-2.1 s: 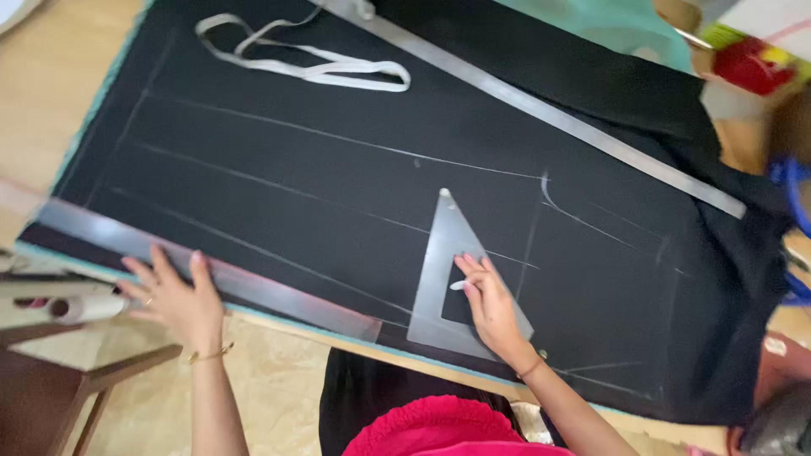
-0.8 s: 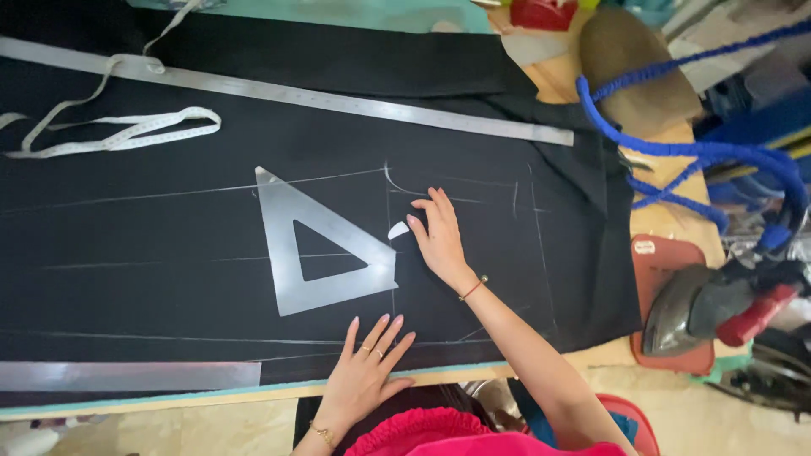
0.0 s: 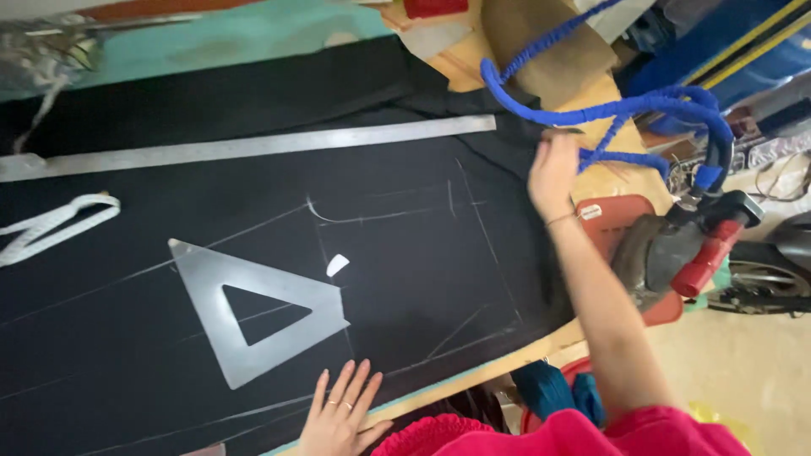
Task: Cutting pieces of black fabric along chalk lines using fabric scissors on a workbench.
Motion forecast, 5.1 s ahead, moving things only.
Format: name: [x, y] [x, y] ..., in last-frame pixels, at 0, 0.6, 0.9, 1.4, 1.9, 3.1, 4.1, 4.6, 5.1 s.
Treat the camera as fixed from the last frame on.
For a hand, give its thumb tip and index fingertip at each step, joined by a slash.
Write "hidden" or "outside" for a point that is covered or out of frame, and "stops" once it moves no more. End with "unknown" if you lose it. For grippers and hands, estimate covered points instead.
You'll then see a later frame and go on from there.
large dark fabric scissors: [564, 132] [561, 131] [555, 132] [544, 113] [615, 190] outside outside outside [579, 444]
left hand: [390, 428]/[375, 377] [470, 400]/[456, 341] [500, 393]/[496, 331] [504, 375]/[494, 321] [510, 367]/[506, 315] [512, 351]/[507, 344] [490, 384]/[507, 331] [488, 390]/[506, 328] [486, 388]/[501, 318]
right hand: [542, 147]/[545, 136] [561, 141]/[561, 120] [557, 141]/[562, 126] [566, 152]/[590, 129] [666, 239]/[673, 236] outside outside outside outside/[559, 439]

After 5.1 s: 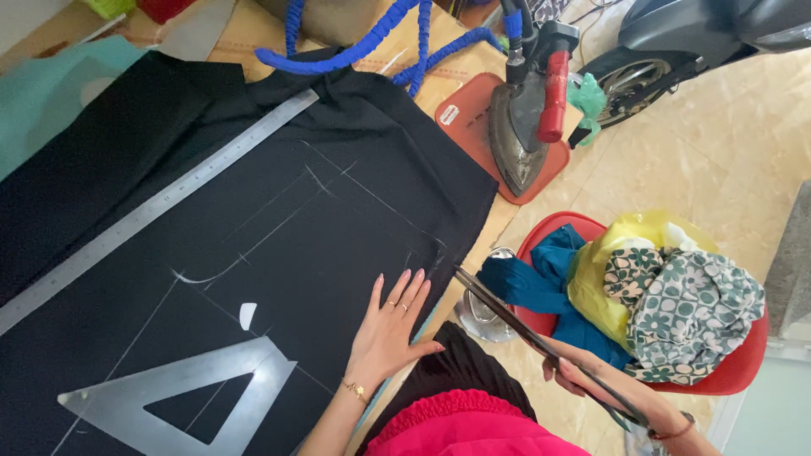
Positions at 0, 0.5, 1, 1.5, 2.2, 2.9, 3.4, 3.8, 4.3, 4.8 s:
large dark fabric scissors: [540, 346] [546, 341] [540, 339] [523, 327] [517, 312] [512, 305] [513, 302] [521, 307] [495, 287] [484, 281]
right hand: [557, 366]/[529, 344] [562, 364]/[533, 338] [556, 361]/[529, 330] [541, 351]/[517, 322] [537, 332]/[513, 307] [526, 327]/[508, 298] [528, 321]/[508, 299] [531, 318]/[508, 301] [508, 305]/[492, 293] [487, 293]/[480, 303]

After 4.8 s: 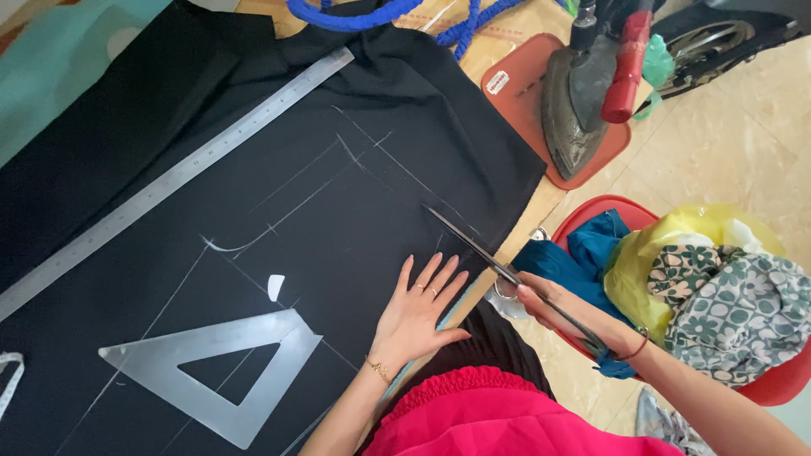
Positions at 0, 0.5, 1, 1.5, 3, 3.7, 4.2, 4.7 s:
large dark fabric scissors: [511, 276] [491, 258] [484, 253] [464, 238] [450, 223] [478, 227] [529, 271] [442, 282]
left hand: [471, 337]/[462, 270] [472, 339]/[466, 273] [471, 340]/[466, 275] [472, 340]/[467, 274] [466, 309]/[450, 283] [472, 288]/[454, 280] [462, 276]/[457, 273] [331, 303]/[336, 302]
right hand: [514, 290]/[504, 298] [494, 275]/[488, 269] [486, 267]/[492, 276] [464, 250]/[475, 258] [454, 227]/[458, 252] [482, 234]/[477, 256] [543, 291]/[520, 298] [456, 295]/[434, 296]

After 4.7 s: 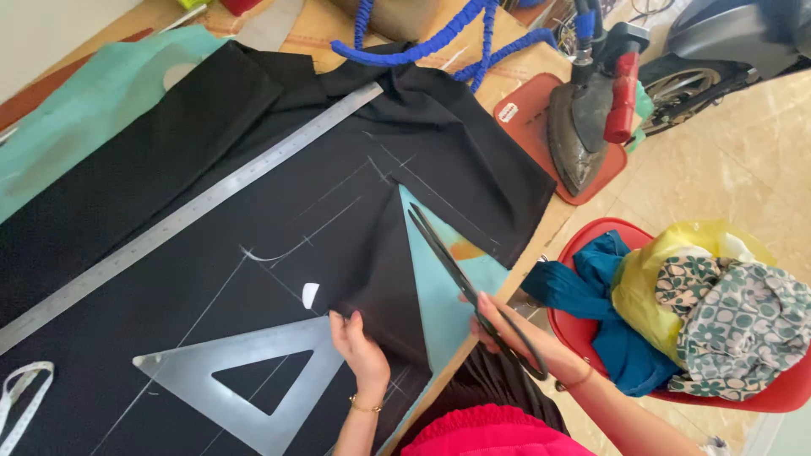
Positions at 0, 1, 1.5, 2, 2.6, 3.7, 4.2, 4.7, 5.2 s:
large dark fabric scissors: [466, 286] [423, 234] [505, 283] [523, 301] [493, 276] [560, 114] [555, 109] [549, 137] [544, 158]
chalk-marked black fabric: [272, 253] [283, 256] [282, 255] [300, 272] stops
left hand: [357, 312]/[362, 311] [363, 324]/[363, 305] [464, 307]/[461, 298] [437, 339]/[430, 323] [441, 363]/[405, 331] [489, 296]/[457, 283] [500, 294]/[467, 277] [503, 293]/[471, 276] [508, 291]/[476, 272]
right hand: [482, 297]/[457, 302] [425, 232]/[419, 259] [519, 289]/[492, 294] [536, 322]/[518, 312] [510, 299]/[485, 265] [573, 126]/[544, 132] [566, 115]/[540, 129] [566, 139]/[538, 155] [565, 163]/[525, 173]

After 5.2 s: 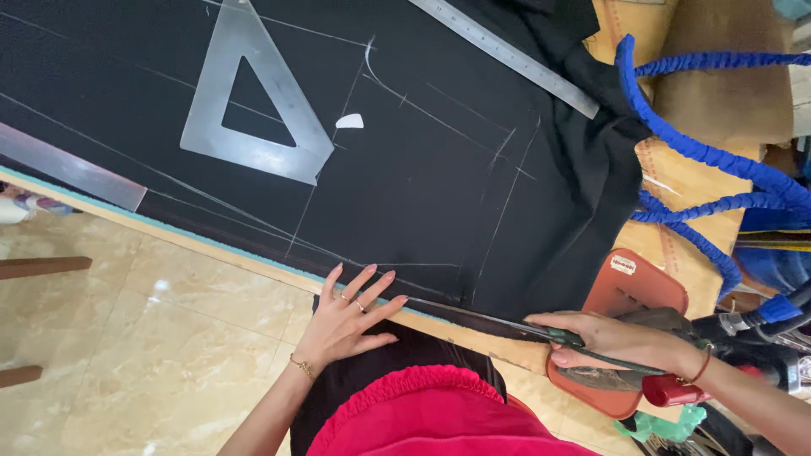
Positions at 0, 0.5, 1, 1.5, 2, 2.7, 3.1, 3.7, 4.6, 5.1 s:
large dark fabric scissors: [551, 334] [556, 330] [556, 333] [545, 331] [531, 332] [520, 330] [514, 332] [493, 329] [471, 322] [466, 321]
right hand: [553, 357]/[528, 321] [557, 349]/[525, 323] [556, 350]/[528, 329] [544, 349]/[516, 327] [538, 351]/[510, 334] [518, 348]/[493, 335] [505, 346]/[486, 334] [485, 342]/[471, 337] [459, 332]/[462, 336] [457, 328]/[461, 338]

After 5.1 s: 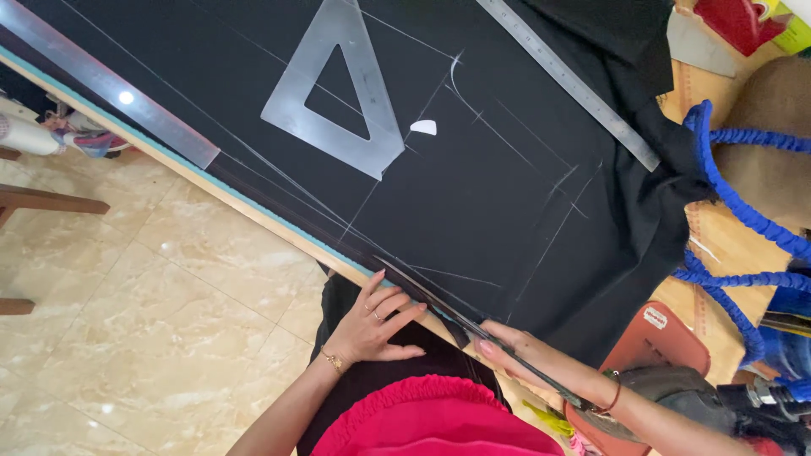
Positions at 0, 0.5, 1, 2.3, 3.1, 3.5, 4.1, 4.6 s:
large dark fabric scissors: [488, 337] [471, 322] [467, 323] [434, 296] [404, 269] [394, 259] [378, 243] [354, 227]
chalk-marked black fabric: [418, 155] [418, 155] [422, 154] [427, 149] [421, 128] [416, 119] [420, 111] [419, 110]
left hand: [423, 348]/[424, 308] [422, 338]/[410, 302] [370, 280]/[373, 269] [378, 266]/[383, 276] [382, 268]/[385, 277] [383, 272]/[386, 282] [385, 273]/[385, 284] [388, 278]/[386, 289]
right hand: [479, 342]/[478, 354] [466, 332]/[465, 344] [466, 334]/[470, 349] [427, 303]/[438, 322] [399, 277]/[411, 296] [390, 267]/[405, 287] [377, 251]/[394, 274] [358, 236]/[371, 261]

